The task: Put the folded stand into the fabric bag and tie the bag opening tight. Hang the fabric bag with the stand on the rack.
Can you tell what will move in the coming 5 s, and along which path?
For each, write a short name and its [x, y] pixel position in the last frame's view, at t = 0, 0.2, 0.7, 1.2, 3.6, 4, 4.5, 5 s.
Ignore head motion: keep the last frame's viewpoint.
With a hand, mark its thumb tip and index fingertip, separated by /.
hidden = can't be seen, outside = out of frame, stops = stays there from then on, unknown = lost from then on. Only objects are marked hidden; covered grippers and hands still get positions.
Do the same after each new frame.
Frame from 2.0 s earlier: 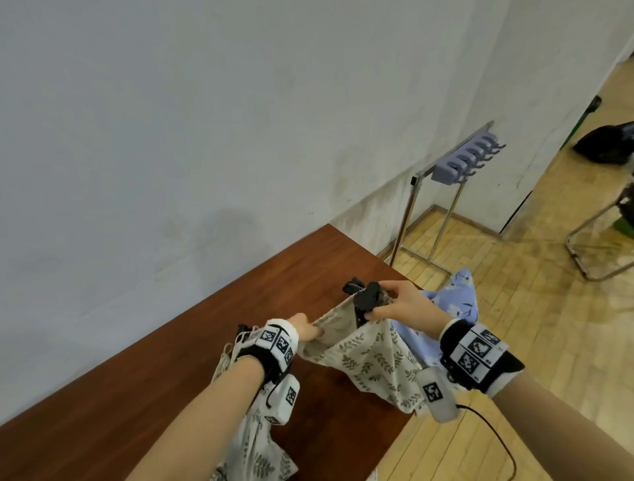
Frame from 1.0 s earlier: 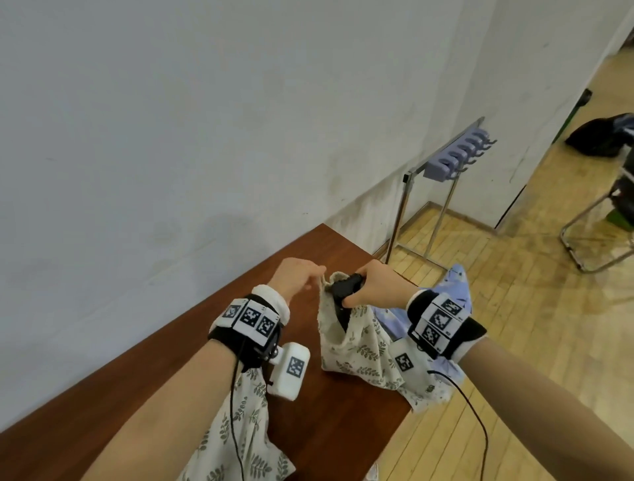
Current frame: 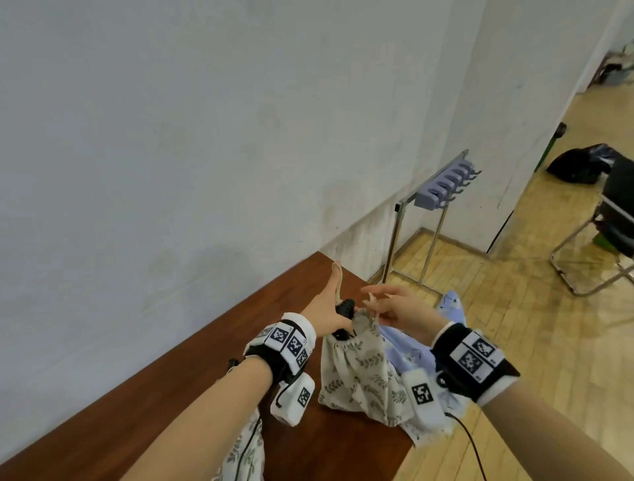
black folded stand: [345, 317] [359, 319] [361, 323] [353, 321] [510, 374] [578, 364] [608, 291] [566, 252]
cream leaf-print drawstring bag: [361, 372] [362, 374] [364, 374] [363, 375] [445, 401] [536, 403] [598, 325] [567, 277]
left hand: [352, 328]/[340, 258] [361, 335]/[360, 264] [367, 330]/[368, 290] [373, 323]/[370, 289] [321, 379]/[311, 385] [370, 358]/[365, 365] [613, 257]/[613, 257] [553, 240]/[526, 237]
right hand: [371, 303]/[361, 292] [378, 296]/[370, 287] [379, 286]/[378, 272] [388, 257]/[387, 262] [596, 295]/[591, 299] [617, 283]/[615, 279] [611, 240]/[624, 236] [561, 207]/[561, 197]

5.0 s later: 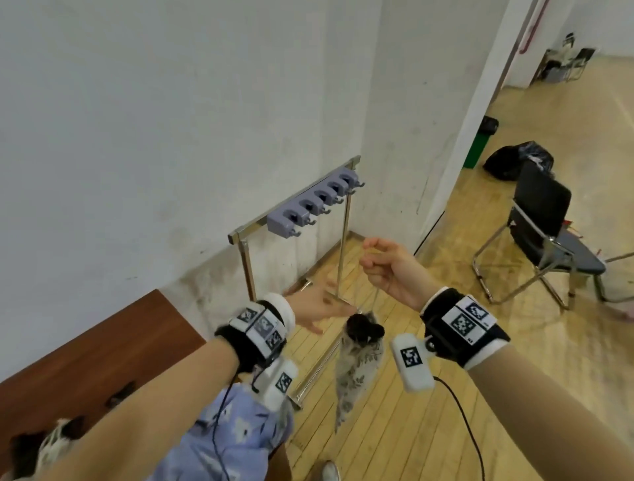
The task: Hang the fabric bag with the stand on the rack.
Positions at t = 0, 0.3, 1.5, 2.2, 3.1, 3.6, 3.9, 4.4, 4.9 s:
black folded stand: [364, 329] [364, 283] [322, 216] [310, 215] [310, 220] [327, 233] [316, 234] [302, 245] [302, 256]
cream leaf-print drawstring bag: [358, 370] [356, 337] [312, 265] [295, 267] [293, 272] [322, 282] [322, 289] [294, 297] [305, 299]
left hand: [356, 308]/[343, 294] [351, 305]/[345, 311] [307, 206]/[319, 188] [309, 192]/[304, 185] [300, 194]/[298, 189] [320, 214]/[310, 202] [312, 226]/[311, 229] [297, 238]/[297, 236] [293, 248]/[298, 248]
right hand: [367, 261]/[363, 249] [370, 228]/[367, 215] [334, 211]/[326, 200] [323, 219]/[327, 214] [340, 193]/[332, 191] [314, 209]/[306, 205] [312, 215]/[317, 219] [309, 227]/[313, 227] [302, 238]/[299, 245]

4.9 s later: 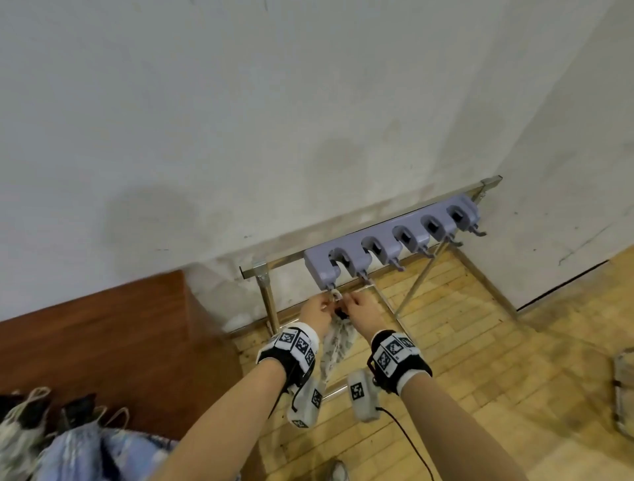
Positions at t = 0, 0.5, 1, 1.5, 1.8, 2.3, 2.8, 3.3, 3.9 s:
black folded stand: [341, 313] [335, 308] [329, 303] stops
cream leaf-print drawstring bag: [336, 347] [314, 341] [334, 334] stops
blue floral bag with a stand: [84, 456] [84, 456] [84, 456] outside outside outside outside outside outside
left hand: [328, 306]/[337, 307] [236, 319]/[246, 323] [34, 427]/[45, 429] [37, 470]/[54, 463] [32, 471]/[47, 438] [8, 478]/outside [142, 460]/outside outside outside/[450, 453]
right hand: [346, 297]/[338, 307] [299, 290]/[297, 297] [102, 427]/[117, 420] [50, 444]/[102, 413] [53, 451]/[70, 424] outside/[55, 435] outside outside [429, 468]/[419, 455]

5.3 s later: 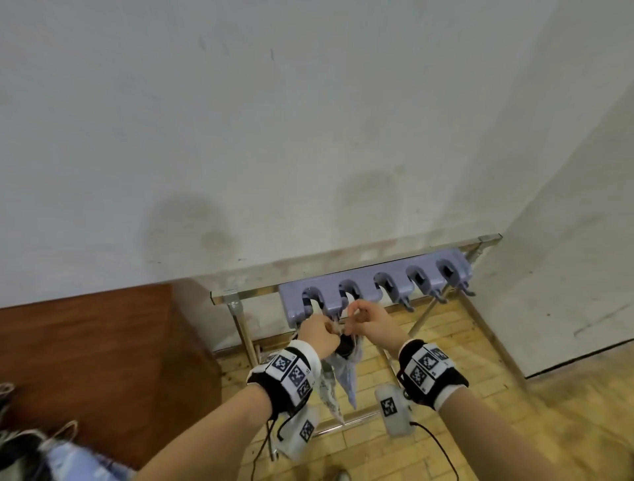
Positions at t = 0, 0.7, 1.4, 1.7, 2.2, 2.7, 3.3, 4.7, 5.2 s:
blue floral bag with a stand: [346, 369] [329, 382] [329, 366] stops
blue floral bag with a stand: [79, 464] [79, 464] [79, 464] [79, 464] [79, 464] outside outside outside outside
left hand: [333, 335]/[333, 338] [325, 326]/[334, 328] [287, 411]/[295, 392] [182, 433]/[205, 418] outside outside outside outside outside
right hand: [348, 331]/[346, 320] [346, 322]/[343, 317] [348, 344]/[341, 337] [265, 372]/[254, 364] [77, 479]/[82, 460] [14, 479]/[52, 429] [32, 457]/[26, 475] outside outside

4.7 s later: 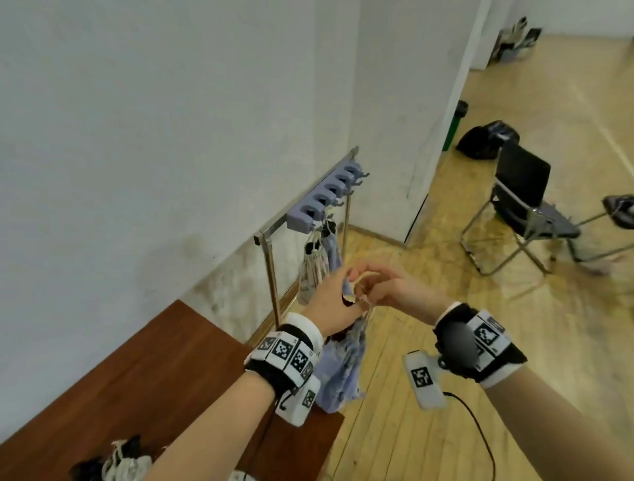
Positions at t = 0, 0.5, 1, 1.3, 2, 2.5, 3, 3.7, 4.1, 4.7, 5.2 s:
blue floral bag with a stand: [342, 367] [423, 328] [435, 277] [416, 263] [368, 232] [354, 247] [346, 250] [350, 258] stops
left hand: [369, 299]/[366, 272] [416, 241]/[409, 239] [441, 211]/[452, 209] [422, 193]/[419, 197] [353, 198]/[347, 195] [334, 209]/[330, 211] [346, 227]/[335, 230] [334, 259]/[337, 259] [278, 346]/[271, 342] outside outside
right hand: [371, 301]/[349, 285] [420, 249]/[412, 233] [440, 206]/[438, 212] [405, 202]/[412, 209] [363, 195]/[363, 187] [339, 204]/[348, 201] [349, 194]/[345, 195] [353, 225]/[350, 225] [303, 306]/[293, 305] [177, 470]/[184, 466] [171, 471]/[188, 467]

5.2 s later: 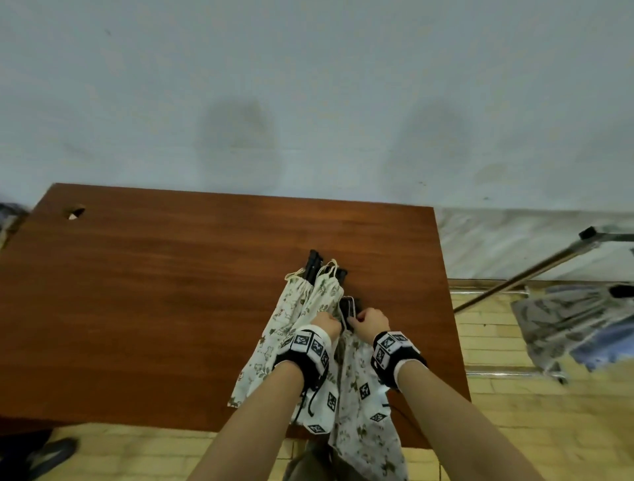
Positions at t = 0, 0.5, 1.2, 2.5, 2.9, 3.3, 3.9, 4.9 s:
cream small-patterned bag with a stand: [365, 402] [367, 400] [457, 456] outside outside outside outside hidden
left hand: [333, 324]/[339, 332] [334, 319]/[345, 325] [467, 361]/[464, 366] outside outside outside outside [348, 344]/[354, 339]
right hand: [347, 317]/[359, 329] [371, 307]/[380, 314] [519, 384]/[525, 397] outside outside outside outside [421, 319]/[408, 318]

